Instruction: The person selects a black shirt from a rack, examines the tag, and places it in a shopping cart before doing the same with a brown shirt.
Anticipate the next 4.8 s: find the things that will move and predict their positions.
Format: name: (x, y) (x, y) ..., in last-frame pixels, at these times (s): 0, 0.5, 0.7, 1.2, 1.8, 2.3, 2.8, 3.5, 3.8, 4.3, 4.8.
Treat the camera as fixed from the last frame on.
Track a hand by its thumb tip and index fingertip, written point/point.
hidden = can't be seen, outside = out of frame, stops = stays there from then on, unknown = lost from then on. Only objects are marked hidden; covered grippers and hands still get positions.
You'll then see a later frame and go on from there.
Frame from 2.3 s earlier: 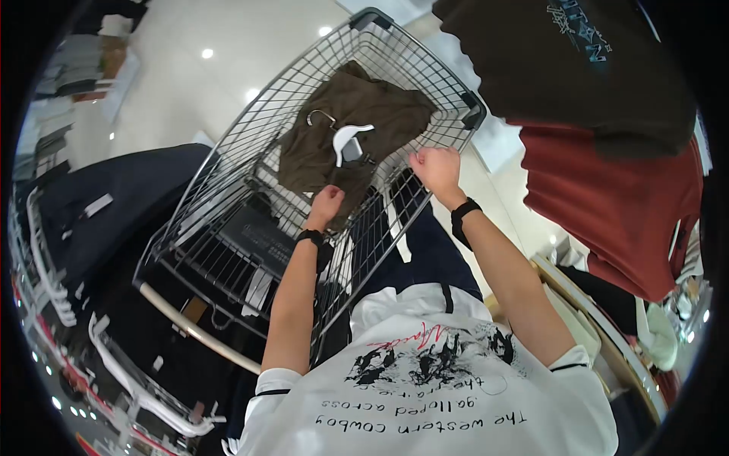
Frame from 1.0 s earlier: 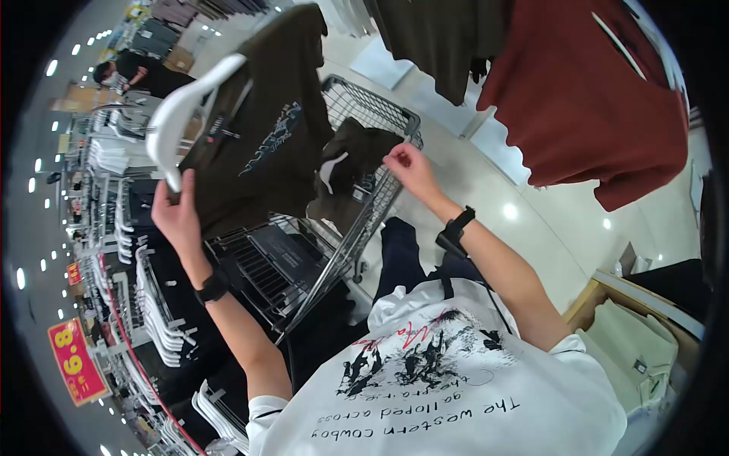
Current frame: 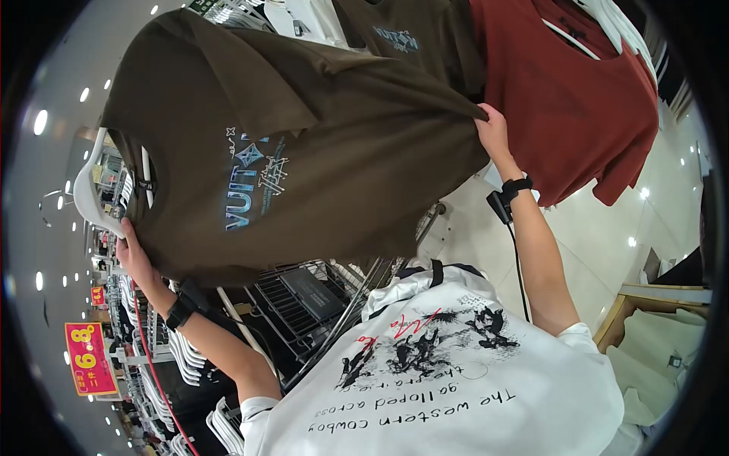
brown printed T-shirt on white hanger: (285, 165) (378, 157) (462, 196) (483, 242) (397, 204) (349, 178) (403, 188) (527, 241) (527, 255) (505, 244) (479, 241)
left hand: (124, 219)/(136, 221) (214, 172)/(220, 179) (336, 172)/(315, 174) (431, 203)/(408, 188) (448, 236)/(444, 213) (403, 220)/(396, 195) (427, 205)/(419, 195) (501, 245)/(507, 231) (490, 261)/(494, 227) (481, 272)/(484, 264) (442, 282)/(447, 276)
right hand: (473, 112)/(473, 107) (511, 174)/(529, 151) (526, 196)/(567, 157) (502, 177)/(510, 162) (447, 161)/(460, 158) (409, 152)/(419, 148) (431, 191)/(442, 188) (512, 231)/(520, 232) (528, 222)/(534, 224) (506, 221)/(513, 221) (493, 209)/(499, 202)

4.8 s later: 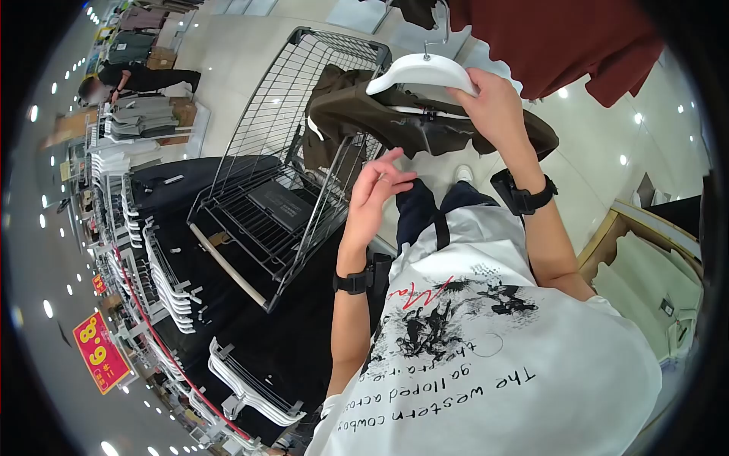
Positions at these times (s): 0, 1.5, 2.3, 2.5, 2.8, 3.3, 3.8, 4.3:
brown printed T-shirt on white hanger: (427, 128) (316, 98) (352, 90) (359, 106) (366, 138) (392, 257) (394, 249) (425, 154)
left hand: (394, 180)/(398, 173) (308, 119)/(321, 101) (357, 142)/(360, 92) (372, 167)/(362, 109) (383, 200)/(368, 140) (330, 236)/(356, 258) (315, 221)/(348, 254) (459, 202)/(461, 180)
right hand: (451, 89)/(460, 81) (323, 48)/(335, 38) (449, 19)/outside (477, 36)/outside (493, 92)/(506, 52) (471, 213)/(494, 179) (450, 173)/(470, 150) (486, 97)/(492, 80)

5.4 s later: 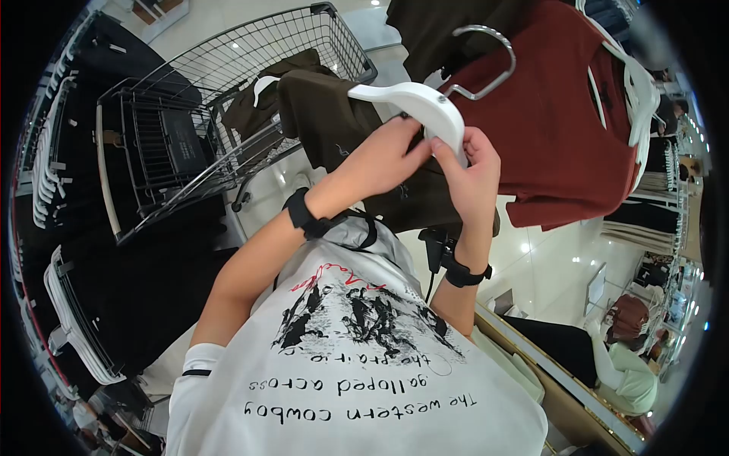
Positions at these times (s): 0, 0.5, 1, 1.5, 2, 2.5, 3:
brown printed T-shirt on white hanger: (364, 139) (286, 84) (261, 64) (292, 97) (287, 138) (371, 258) (382, 275)
left hand: (428, 147)/(430, 132) (357, 98)/(348, 83) (298, 72)/(308, 61) (261, 73)/(259, 53) (233, 161)/(251, 140) (284, 284)/(308, 286) (306, 231)/(318, 209)
right hand: (434, 140)/(444, 136) (360, 64)/(377, 65) (329, 54)/(344, 55) (316, 66)/(331, 65) (452, 106)/(451, 146) (525, 306)/(502, 313) (480, 305)/(487, 298)

